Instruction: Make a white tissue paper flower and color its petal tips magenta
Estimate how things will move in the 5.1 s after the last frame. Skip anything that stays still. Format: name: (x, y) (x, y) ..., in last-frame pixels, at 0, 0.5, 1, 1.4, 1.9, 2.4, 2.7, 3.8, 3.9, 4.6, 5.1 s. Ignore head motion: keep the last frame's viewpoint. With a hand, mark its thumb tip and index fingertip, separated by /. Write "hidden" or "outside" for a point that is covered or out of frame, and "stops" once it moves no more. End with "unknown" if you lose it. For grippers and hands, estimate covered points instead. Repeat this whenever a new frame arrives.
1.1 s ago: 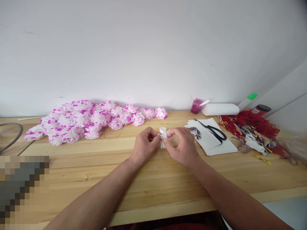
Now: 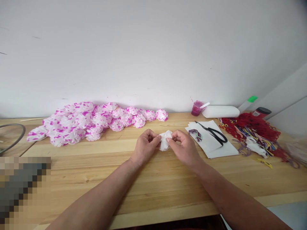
white tissue paper flower: (165, 140) (165, 140) (163, 138) (166, 139) (165, 136) (163, 136) (168, 134) (165, 140) (165, 141) (169, 140) (171, 144)
left hand: (163, 136)/(157, 139) (163, 137)/(157, 141) (162, 136)/(157, 139) (165, 138)/(161, 139) (163, 137)/(158, 139) (158, 130)/(157, 137) (153, 128)/(153, 128) (162, 142)/(163, 147) (162, 143)/(163, 149) (170, 147)/(165, 146) (170, 154)/(161, 150)
right hand: (167, 138)/(171, 141) (166, 140)/(169, 142) (168, 141)/(169, 143) (168, 139)/(170, 142) (167, 140)/(170, 141) (169, 140)/(168, 141) (173, 134)/(173, 135) (173, 139)/(169, 140) (173, 138)/(169, 139) (160, 153)/(158, 144) (161, 153)/(164, 143)

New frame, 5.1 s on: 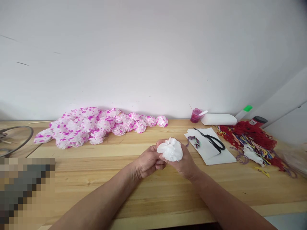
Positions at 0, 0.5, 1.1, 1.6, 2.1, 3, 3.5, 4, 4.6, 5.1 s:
white tissue paper flower: (170, 149) (166, 145) (173, 156) (173, 154) (174, 151) (178, 150) (178, 144) (172, 141) (173, 146) (174, 146)
left hand: (169, 159)/(161, 155) (166, 153)/(159, 152) (168, 165)/(165, 161) (172, 158)/(169, 154) (171, 159)/(168, 156) (175, 161)/(170, 158) (178, 153)/(173, 151) (172, 148)/(170, 147) (174, 149)/(173, 151) (175, 149)/(174, 151)
right hand: (160, 157)/(164, 148) (187, 138)/(185, 127) (160, 176)/(154, 150) (160, 162)/(162, 151) (161, 154)/(166, 149) (167, 149)/(171, 144) (168, 151)/(170, 139) (171, 148)/(169, 136) (175, 139)/(174, 137) (177, 137)/(177, 135)

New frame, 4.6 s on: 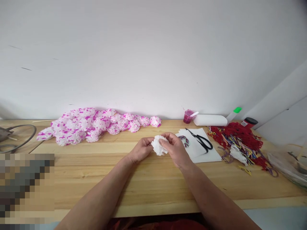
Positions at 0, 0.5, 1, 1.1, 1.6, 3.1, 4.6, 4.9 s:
white tissue paper flower: (160, 145) (160, 145) (160, 144) (159, 143) (159, 142) (157, 133) stops
left hand: (160, 148)/(160, 150) (161, 148)/(161, 149) (159, 147)/(159, 147) (158, 147)/(158, 147) (159, 147)/(158, 147) (156, 138)/(154, 143) (158, 140)/(156, 145) (156, 139)/(156, 139)
right hand: (160, 139)/(161, 137) (164, 137)/(164, 135) (165, 137)/(166, 133) (164, 138)/(164, 133) (164, 139)/(163, 136) (160, 143)/(164, 141) (157, 143)/(157, 140) (155, 144)/(156, 138)

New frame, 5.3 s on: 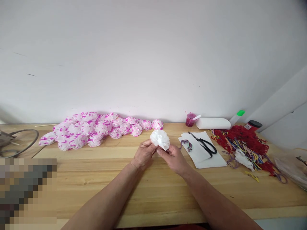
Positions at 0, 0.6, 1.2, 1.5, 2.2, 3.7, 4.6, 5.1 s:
white tissue paper flower: (160, 139) (161, 140) (160, 145) (159, 146) (155, 141) (153, 139) (155, 141) (153, 138)
left hand: (158, 145)/(159, 143) (159, 145)/(159, 147) (163, 152)/(160, 148) (162, 151)/(159, 148) (159, 146)/(156, 140) (157, 146)/(156, 140) (159, 148)/(157, 142) (157, 143)/(155, 138)
right hand: (157, 151)/(157, 153) (158, 149)/(158, 154) (160, 154)/(162, 156) (162, 152)/(162, 153) (166, 147)/(164, 143) (165, 152)/(159, 142) (159, 152)/(156, 149) (199, 118)/(200, 116)

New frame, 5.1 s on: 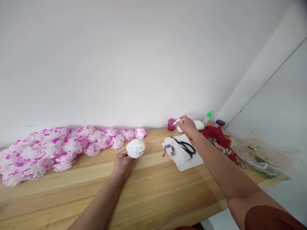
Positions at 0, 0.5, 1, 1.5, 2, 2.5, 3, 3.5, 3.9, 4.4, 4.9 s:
white dye stick with magenta tip: (177, 121) (173, 119) (175, 115) (173, 116) (174, 117) (163, 130) (143, 150) (144, 146) (144, 145) (141, 152) (145, 146)
left hand: (140, 152)/(138, 148) (140, 153)/(138, 148) (140, 152)/(138, 149) (137, 150)/(138, 151) (136, 152)/(136, 153) (137, 153)/(135, 157) (137, 153)/(135, 158) (137, 152)/(137, 154) (137, 152)/(136, 156) (138, 152)/(135, 156) (141, 157)/(140, 159)
right hand: (178, 122)/(179, 120) (172, 119)/(172, 119) (174, 115)/(173, 116) (173, 115)/(173, 115) (174, 116)/(174, 116) (170, 127)/(170, 128) (152, 148)/(152, 149) (152, 145)/(153, 146) (153, 145)/(153, 145) (150, 150)/(151, 150) (154, 143)/(153, 143)

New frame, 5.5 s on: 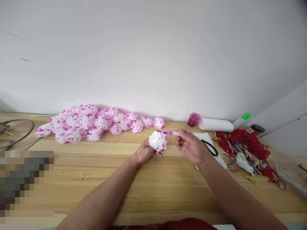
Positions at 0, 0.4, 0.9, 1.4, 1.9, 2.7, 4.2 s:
white dye stick with magenta tip: (169, 133) (170, 134) (168, 138) (167, 142) (171, 142) (171, 141) (178, 137)
left hand: (161, 147)/(159, 151) (157, 147)/(159, 149) (157, 145)/(156, 150) (157, 144)/(157, 151) (159, 143)/(158, 151) (158, 144)/(152, 151) (161, 148)/(161, 152)
right hand: (179, 131)/(177, 132) (176, 135)/(176, 134) (174, 143)/(173, 140) (174, 147)/(172, 143) (177, 147)/(177, 142) (178, 146)/(177, 142) (187, 142)/(185, 137)

